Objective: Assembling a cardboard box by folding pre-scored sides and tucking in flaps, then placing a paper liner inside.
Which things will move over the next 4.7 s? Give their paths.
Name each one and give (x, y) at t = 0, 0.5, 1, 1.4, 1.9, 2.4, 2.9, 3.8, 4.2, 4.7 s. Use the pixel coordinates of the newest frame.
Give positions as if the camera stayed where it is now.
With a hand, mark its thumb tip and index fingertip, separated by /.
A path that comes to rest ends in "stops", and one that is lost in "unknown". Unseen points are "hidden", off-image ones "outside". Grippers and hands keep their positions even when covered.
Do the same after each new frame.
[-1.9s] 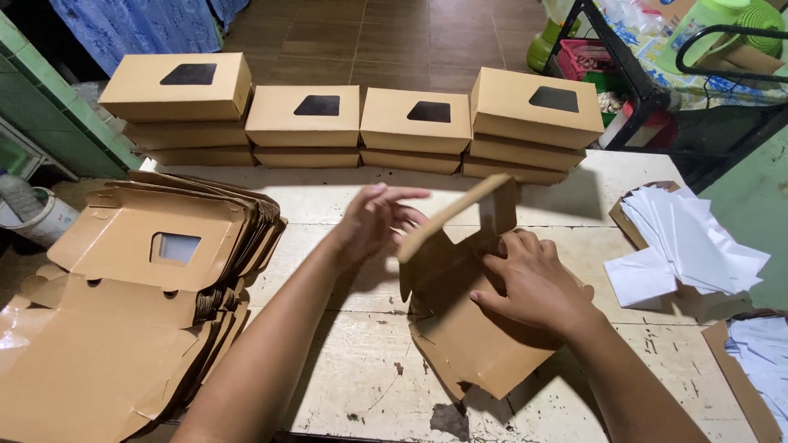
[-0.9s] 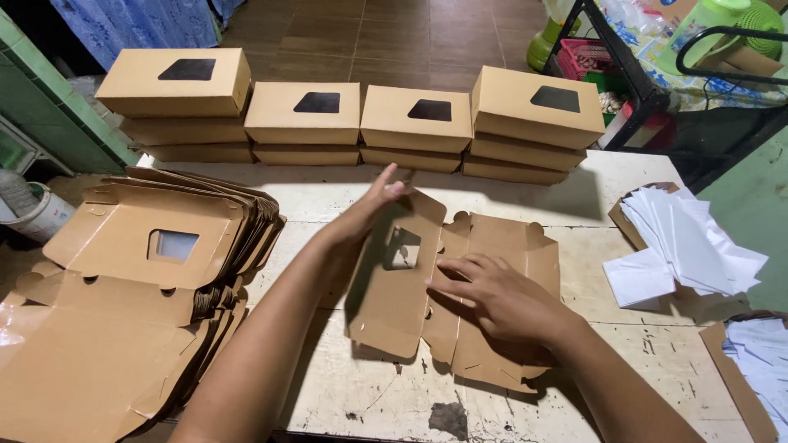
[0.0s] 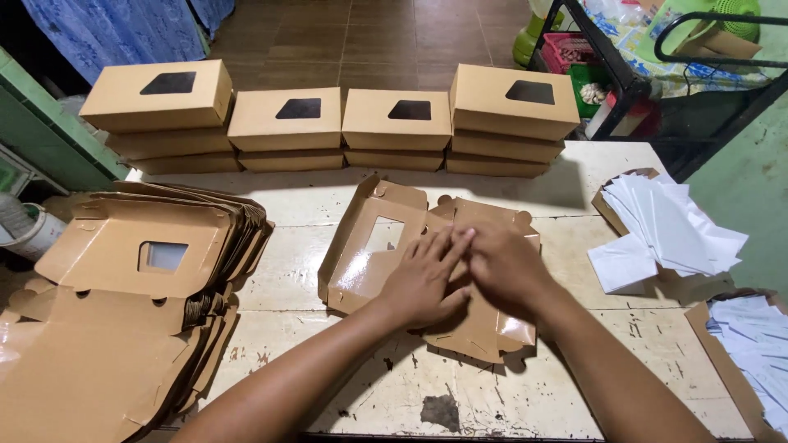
brown cardboard box with window lid: (431, 265) (419, 262) (381, 267) (381, 269) (377, 266) (379, 273) (383, 278) (382, 276) (378, 273) (375, 273)
left hand: (466, 296)/(471, 234) (440, 287)/(452, 232) (431, 255)/(431, 198) (424, 233)/(428, 223) (432, 234)/(435, 232) (443, 245)/(451, 241) (445, 251)/(448, 242) (443, 257)/(441, 256) (440, 245)/(437, 245) (436, 237)/(432, 240)
right hand: (460, 242)/(455, 253) (495, 229)/(495, 232) (466, 232)/(461, 226) (475, 226)/(467, 222) (500, 225)/(468, 238) (471, 237)/(470, 250) (461, 248)/(468, 260) (463, 253)/(480, 260) (460, 236)/(456, 245) (467, 229)/(457, 233)

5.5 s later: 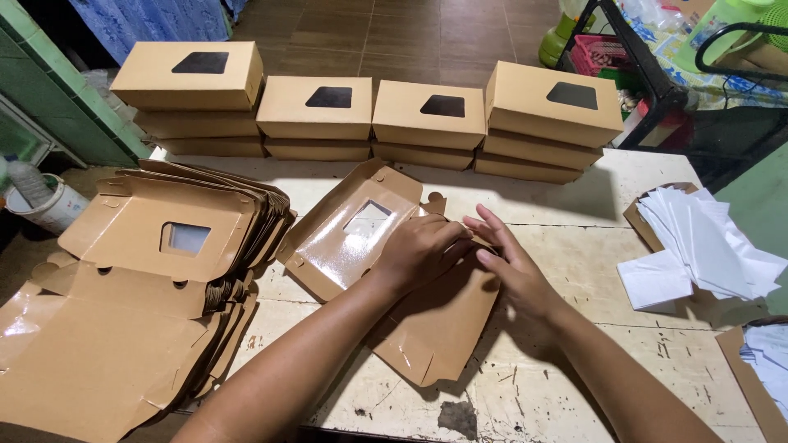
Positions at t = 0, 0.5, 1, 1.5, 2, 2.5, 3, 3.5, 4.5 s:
brown cardboard box with window lid: (394, 271) (402, 262) (437, 254) (424, 235) (418, 231) (417, 233) (418, 232) (416, 232) (420, 237)
left hand: (466, 244)/(461, 239) (479, 266)/(490, 243) (491, 338)/(496, 327) (484, 266)/(484, 269) (471, 264)/(471, 268) (473, 263)/(476, 266) (476, 266)/(480, 270) stops
right hand: (479, 258)/(477, 205) (498, 230)/(493, 235) (529, 213)/(523, 212) (521, 273)/(509, 255) (503, 269)/(524, 276) (493, 267)/(519, 276) (480, 267)/(498, 260) (484, 272)/(482, 259) (499, 274)/(499, 259)

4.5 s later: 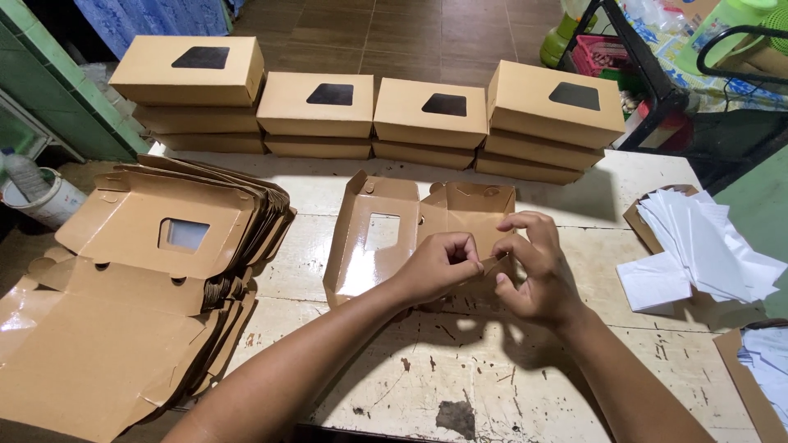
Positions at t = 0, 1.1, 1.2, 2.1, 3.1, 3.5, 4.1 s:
brown cardboard box with window lid: (421, 236) (439, 181) (438, 166) (544, 256) (543, 258) (539, 260) (548, 272)
left hand: (479, 267)/(477, 269) (483, 346)/(440, 326) (495, 294)/(486, 280) (477, 264)/(494, 219) (469, 241)/(490, 217) (467, 240)/(473, 215) (466, 246)/(471, 224)
right hand: (499, 274)/(500, 258) (520, 260)/(538, 263) (527, 253)/(546, 261) (466, 275)/(468, 261) (493, 283)/(494, 275) (495, 286)/(496, 278) (474, 262)/(476, 253)

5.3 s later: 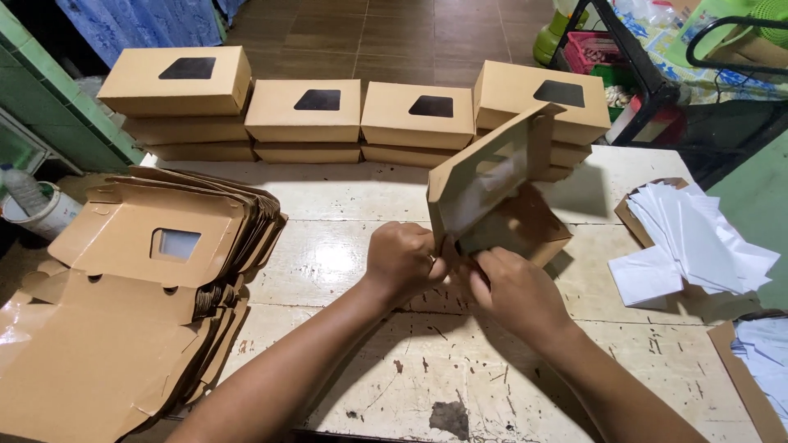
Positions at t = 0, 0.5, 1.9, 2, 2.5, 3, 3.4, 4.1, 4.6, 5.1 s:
brown cardboard box with window lid: (496, 203) (510, 220) (489, 211) (490, 210) (493, 210) (457, 187) (451, 187) (440, 206) (432, 205) (427, 199)
left hand: (440, 248)/(423, 266) (448, 270)/(441, 277) (451, 265)/(417, 269) (445, 268)/(415, 267) (451, 248)/(430, 264) (382, 178)/(397, 186) (389, 172)/(390, 178) (377, 201)/(337, 130) (451, 227)/(447, 174) (464, 257)/(452, 250)
right hand: (471, 278)/(481, 273) (460, 296)/(487, 295) (461, 277)/(463, 277) (460, 285)/(462, 281) (462, 279)/(465, 284) (553, 205)/(543, 197) (526, 217)/(514, 205) (501, 228)/(491, 222) (477, 241)/(469, 225) (467, 250)/(467, 242)

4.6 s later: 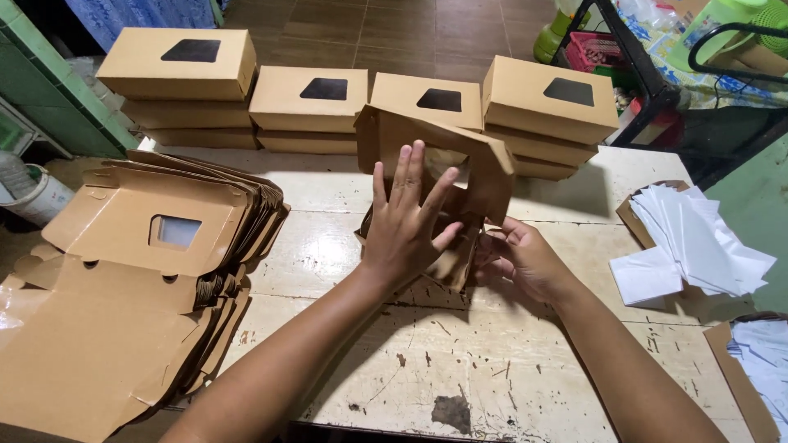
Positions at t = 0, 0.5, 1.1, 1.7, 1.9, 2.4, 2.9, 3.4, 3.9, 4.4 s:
brown cardboard box with window lid: (437, 199) (433, 192) (435, 195) (441, 186) (442, 185) (455, 183) (468, 192) (479, 193) (472, 197) (427, 200)
left hand: (456, 222)/(456, 168) (469, 252)/(457, 244) (468, 251)/(458, 244) (467, 250)/(453, 241) (465, 252)/(454, 242) (471, 266)/(464, 255) (475, 294)/(466, 279) (458, 293)/(457, 289) (485, 296)/(496, 250) (465, 239)/(456, 237)
right hand: (481, 237)/(472, 220) (471, 246)/(471, 237) (476, 243)/(479, 233) (470, 245)/(475, 242) (475, 247)/(478, 243) (485, 242)/(490, 234) (510, 227)/(508, 244) (544, 208)/(536, 196) (537, 214)/(548, 212) (494, 242)/(497, 236)

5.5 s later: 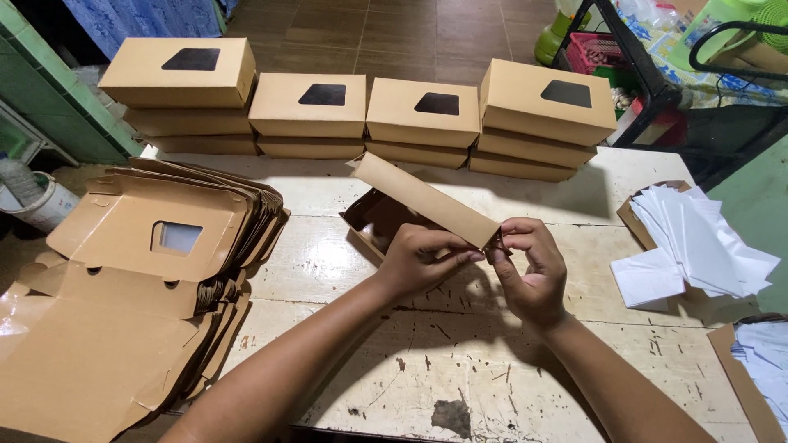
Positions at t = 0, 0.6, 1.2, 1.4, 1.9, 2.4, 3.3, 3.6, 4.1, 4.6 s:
brown cardboard box with window lid: (419, 215) (418, 222) (414, 226) (414, 226) (409, 223) (416, 227) (473, 216) (477, 212) (516, 240) (518, 226)
left hand: (479, 252)/(477, 253) (471, 249)/(459, 260) (454, 259)/(444, 262) (461, 249)/(450, 265) (472, 264)/(477, 253) (473, 271)/(479, 260) (405, 193)/(400, 161) (403, 192)/(403, 165) (462, 255)/(463, 245) (461, 251)/(469, 245)
right hand: (495, 248)/(500, 250) (488, 256)/(501, 262) (504, 262)/(496, 256) (490, 265)/(495, 250) (488, 256)/(498, 233) (474, 270)/(493, 228) (550, 211)/(573, 197) (553, 219)/(572, 180) (509, 266)/(518, 269) (487, 258)/(495, 260)

